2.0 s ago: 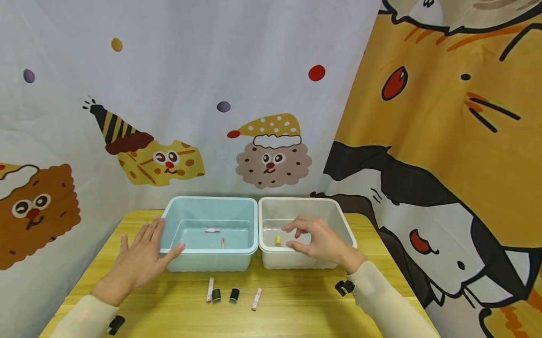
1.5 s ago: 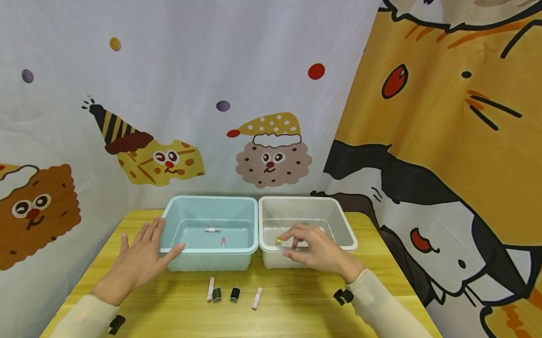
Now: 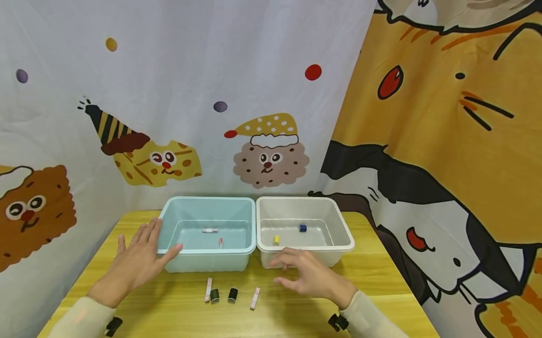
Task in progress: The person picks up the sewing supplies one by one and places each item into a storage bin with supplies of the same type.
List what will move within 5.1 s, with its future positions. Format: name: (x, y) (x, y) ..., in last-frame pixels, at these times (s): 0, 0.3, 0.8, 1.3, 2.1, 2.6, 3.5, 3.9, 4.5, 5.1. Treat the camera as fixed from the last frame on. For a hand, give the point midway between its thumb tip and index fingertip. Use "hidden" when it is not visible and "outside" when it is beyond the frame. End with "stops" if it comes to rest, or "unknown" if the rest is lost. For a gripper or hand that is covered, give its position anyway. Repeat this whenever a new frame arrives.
right hand: (272, 277) (270, 282) (264, 290) (260, 294) (254, 301) stops

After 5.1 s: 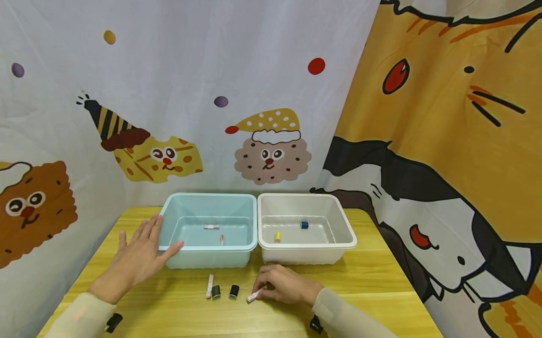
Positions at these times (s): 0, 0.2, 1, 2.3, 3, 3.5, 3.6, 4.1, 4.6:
pink and white sewing clip: (254, 296) (254, 296) (254, 293) (253, 290) (253, 287) (252, 284) (251, 284) (249, 283) (247, 280)
right hand: (256, 298) (256, 298) (256, 296) (257, 294) (257, 291) (256, 288) (257, 288) (254, 287) (253, 284)

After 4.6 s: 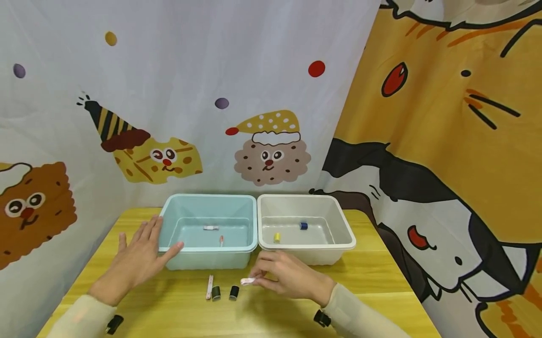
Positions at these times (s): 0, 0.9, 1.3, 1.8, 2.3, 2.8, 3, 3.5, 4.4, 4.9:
pink and white sewing clip: (248, 281) (245, 264) (243, 254) (241, 247) (240, 241) (240, 234) (240, 232) (240, 228) (232, 219) (230, 214)
right hand: (254, 284) (250, 267) (247, 257) (246, 250) (245, 245) (244, 238) (244, 236) (243, 231) (235, 222) (234, 216)

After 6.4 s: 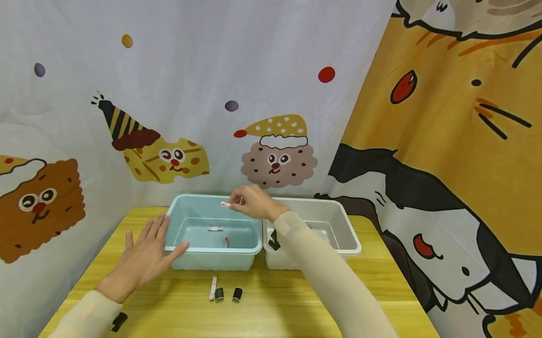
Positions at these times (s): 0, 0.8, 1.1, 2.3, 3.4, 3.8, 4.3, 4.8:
pink and white sewing clip: (227, 205) (226, 201) (227, 209) (231, 232) stops
right hand: (230, 207) (228, 204) (229, 204) (225, 201) (228, 212) (229, 222) (231, 236) (231, 247)

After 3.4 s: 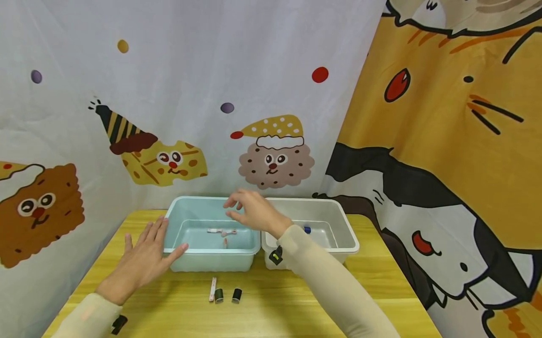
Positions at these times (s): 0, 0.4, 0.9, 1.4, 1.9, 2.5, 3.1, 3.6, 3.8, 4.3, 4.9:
right hand: (226, 212) (226, 223) (229, 236) (228, 247) (234, 260) (241, 273) (243, 289) (240, 295) (239, 297) (235, 301) (233, 300)

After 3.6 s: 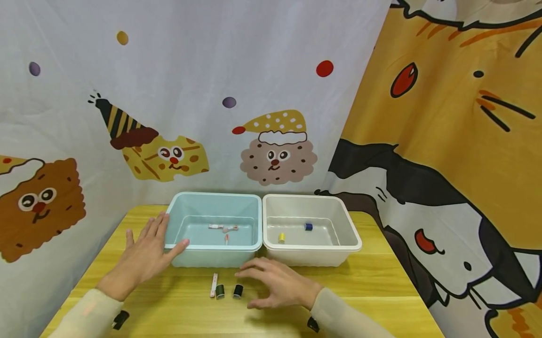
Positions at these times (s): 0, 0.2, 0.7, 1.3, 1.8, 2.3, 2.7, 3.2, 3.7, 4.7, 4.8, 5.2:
black thread spool: (238, 291) (238, 291) (238, 291) (238, 291) (238, 291) (238, 289) (239, 289) (242, 289) (244, 288) (249, 279) (249, 279) (253, 275)
right hand: (241, 292) (240, 294) (236, 298) (234, 297) (233, 295) (233, 295) (234, 294) (236, 294) (238, 292) (245, 283) (245, 283) (249, 278)

